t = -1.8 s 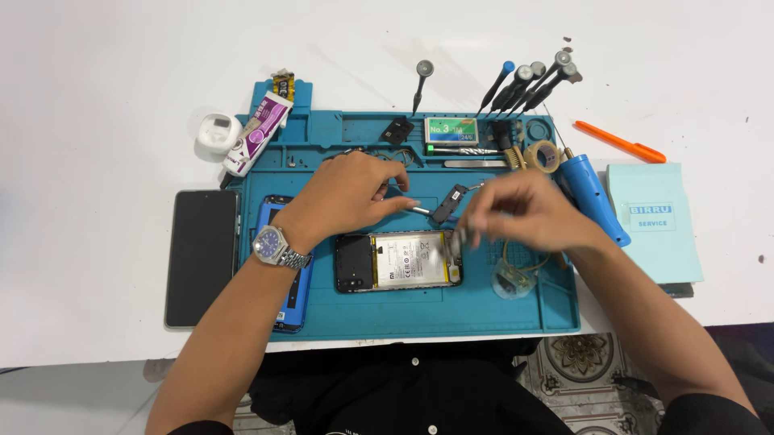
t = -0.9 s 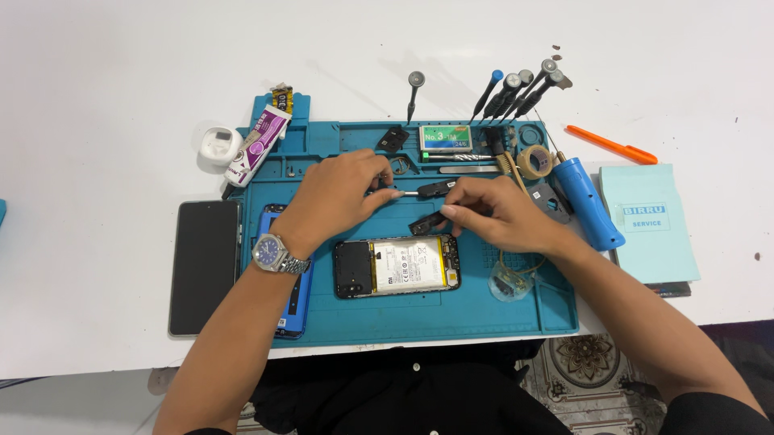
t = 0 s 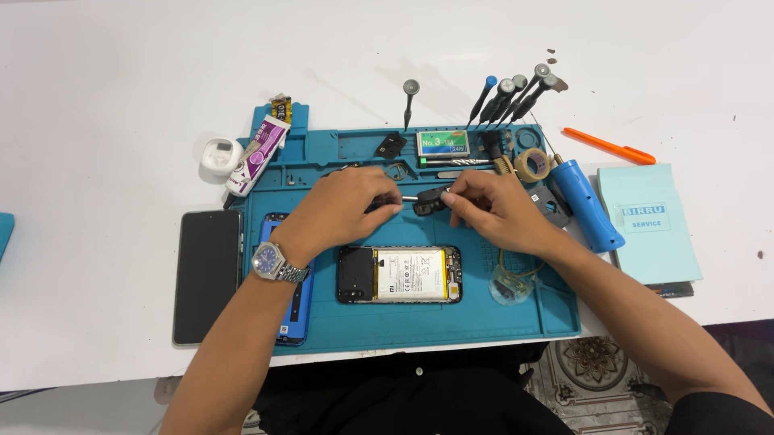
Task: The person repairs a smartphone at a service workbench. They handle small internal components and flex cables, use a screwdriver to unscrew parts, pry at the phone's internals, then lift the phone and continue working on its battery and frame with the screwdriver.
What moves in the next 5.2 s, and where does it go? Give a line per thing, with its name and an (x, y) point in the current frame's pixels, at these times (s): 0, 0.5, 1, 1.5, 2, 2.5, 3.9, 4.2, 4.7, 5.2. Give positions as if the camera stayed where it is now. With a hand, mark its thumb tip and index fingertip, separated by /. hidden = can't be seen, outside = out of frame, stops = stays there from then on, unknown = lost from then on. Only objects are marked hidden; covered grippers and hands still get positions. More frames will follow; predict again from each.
left hand: (399, 211)/(394, 206) (421, 228)/(411, 188) (422, 238)/(412, 205) (418, 224)/(410, 217) (417, 226)/(408, 219) (424, 229)/(418, 208) (417, 209)/(412, 204) (411, 221)/(400, 210) (415, 229)/(426, 203) (415, 218)/(404, 203)

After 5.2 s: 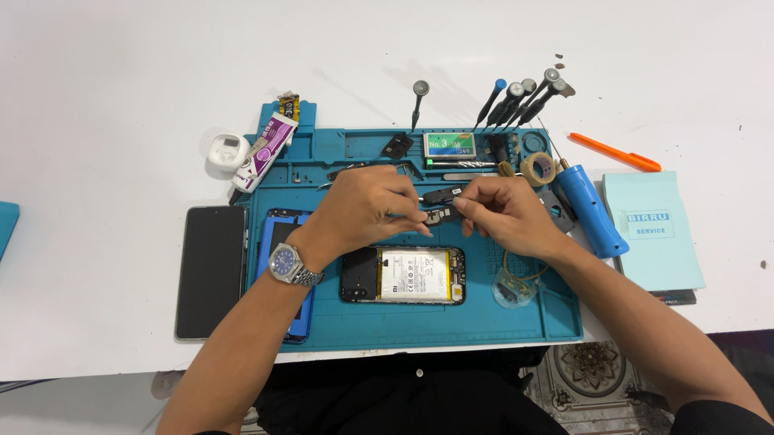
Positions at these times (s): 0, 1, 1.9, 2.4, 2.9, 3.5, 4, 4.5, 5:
left hand: (427, 232)/(416, 217) (420, 212)/(422, 206) (423, 210)/(421, 205) (416, 221)/(412, 217) (422, 227)/(417, 216) (429, 221)/(421, 214) (436, 218)/(425, 211) (427, 203)/(419, 195) (426, 219)/(425, 205)
right hand: (459, 205)/(461, 217) (459, 191)/(461, 205) (466, 184)/(469, 205) (459, 197)/(462, 212) (459, 199)/(463, 212) (465, 190)/(467, 209) (473, 183)/(476, 207) (466, 190)/(465, 210) (469, 189)/(467, 207)

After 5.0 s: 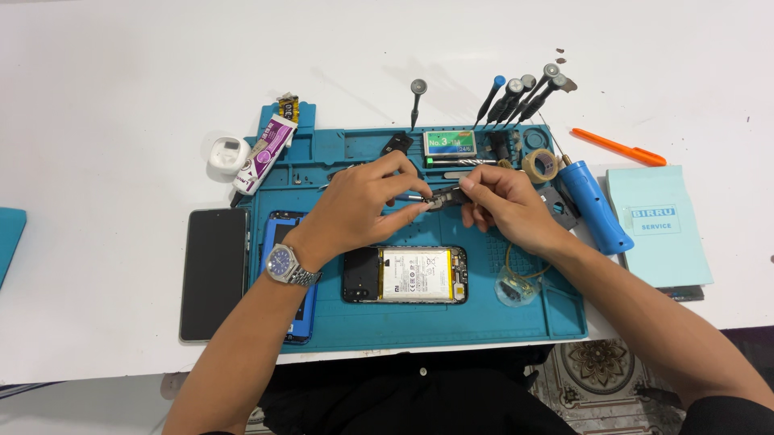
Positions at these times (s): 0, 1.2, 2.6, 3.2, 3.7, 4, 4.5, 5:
black speaker module with metal contacts: (445, 198) (444, 199) (451, 190) (452, 174) (450, 180) (450, 184) (451, 181) (447, 188)
left hand: (425, 213)/(423, 199) (423, 209)/(420, 201) (427, 207)/(431, 199) (425, 196)/(430, 174) (432, 208)/(434, 175) (434, 216)/(434, 186) (433, 207)/(432, 182) (424, 189)/(424, 184)
right hand: (467, 183)/(466, 201) (466, 185)/(465, 206) (471, 178)/(470, 195) (472, 185)/(467, 190) (463, 202)/(465, 198) stops

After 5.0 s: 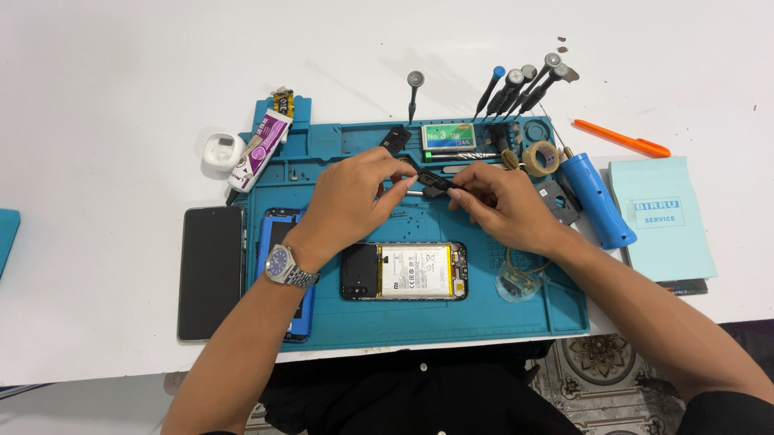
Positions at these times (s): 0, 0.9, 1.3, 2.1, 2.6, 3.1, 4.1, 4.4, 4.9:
black speaker module with metal contacts: (435, 181) (436, 187) (435, 188) (432, 196) (433, 190) (433, 191) (427, 198) (428, 197) (426, 190)
left hand: (411, 183)/(411, 178) (412, 185)/(412, 182) (412, 186)/(411, 180) (419, 192)/(409, 188) (415, 189)/(415, 180) (416, 191)/(413, 184) (409, 197)/(401, 193) (398, 196)/(397, 195) (408, 200)/(400, 182)
right hand: (453, 198)/(454, 193) (455, 202)/(455, 198) (452, 201)/(455, 196) (448, 208)/(450, 211) (450, 202)/(448, 205) (451, 205)/(449, 206) (449, 205)/(446, 206) stops

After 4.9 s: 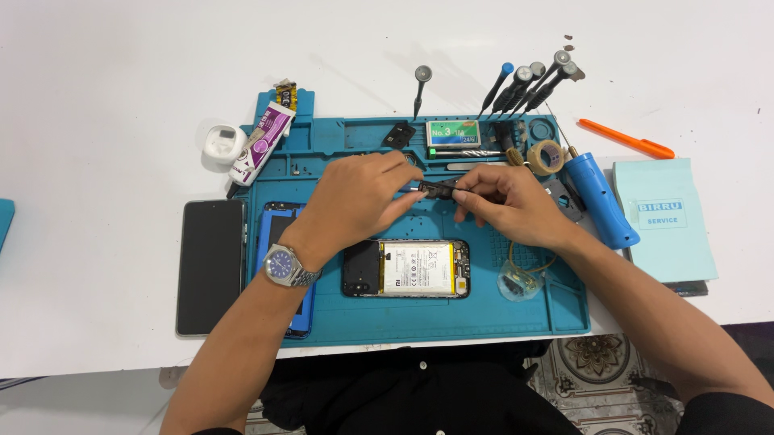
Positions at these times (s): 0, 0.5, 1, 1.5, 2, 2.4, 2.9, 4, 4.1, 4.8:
black speaker module with metal contacts: (438, 190) (439, 191) (437, 193) (433, 194) (437, 192) (438, 190) (439, 190) (445, 197) (447, 198) (455, 172)
left hand: (420, 199)/(412, 181) (419, 196)/(422, 186) (405, 191)/(417, 189) (404, 189)/(415, 186) (420, 204)/(415, 190) (422, 202)/(417, 193) (424, 198)/(415, 195) (436, 205)/(418, 197) (436, 205)/(418, 197) (422, 228)/(413, 216)
right hand: (459, 198)/(456, 200) (457, 197)/(452, 198) (456, 196)/(451, 199) (455, 195)/(450, 199) (456, 193)/(451, 200) (455, 192)/(451, 199) (458, 192)/(453, 200) (470, 189)/(465, 204) (472, 187)/(467, 203) (480, 170)/(471, 175)

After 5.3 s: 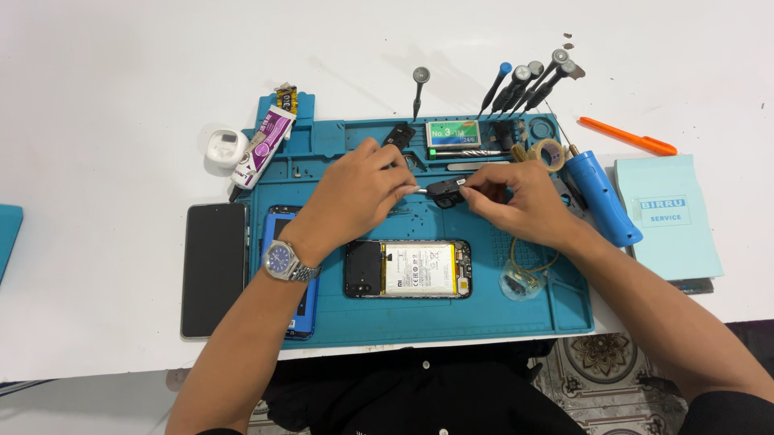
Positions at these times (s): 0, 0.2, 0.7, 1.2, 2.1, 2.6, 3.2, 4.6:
black speaker module with metal contacts: (450, 199) (449, 199) (460, 179) (459, 153) (449, 168) (453, 178) stops
black plastic module with white label: (446, 186) (446, 186) (443, 180) (453, 170) (435, 178) stops
thin blue and silver pry tool: (421, 191) (420, 190) (419, 188) (415, 171) (419, 187) stops
grey precision screwdriver: (393, 213) (393, 213) (393, 213) (393, 213) (403, 185) (409, 169) (460, 213) (488, 165)
left hand: (416, 195)/(410, 189) (410, 196)/(396, 187) (398, 192)/(393, 185) (390, 167)/(387, 165) (396, 207)/(378, 204) (397, 160)/(392, 161) (405, 173)/(402, 187) (407, 164)/(392, 183)
right hand: (466, 196)/(465, 196) (465, 195)/(463, 193) (473, 176)/(466, 164) (483, 156)/(476, 148) (465, 183)/(461, 170) (458, 185)/(464, 146) (460, 214)/(467, 224) (466, 191)/(497, 193)

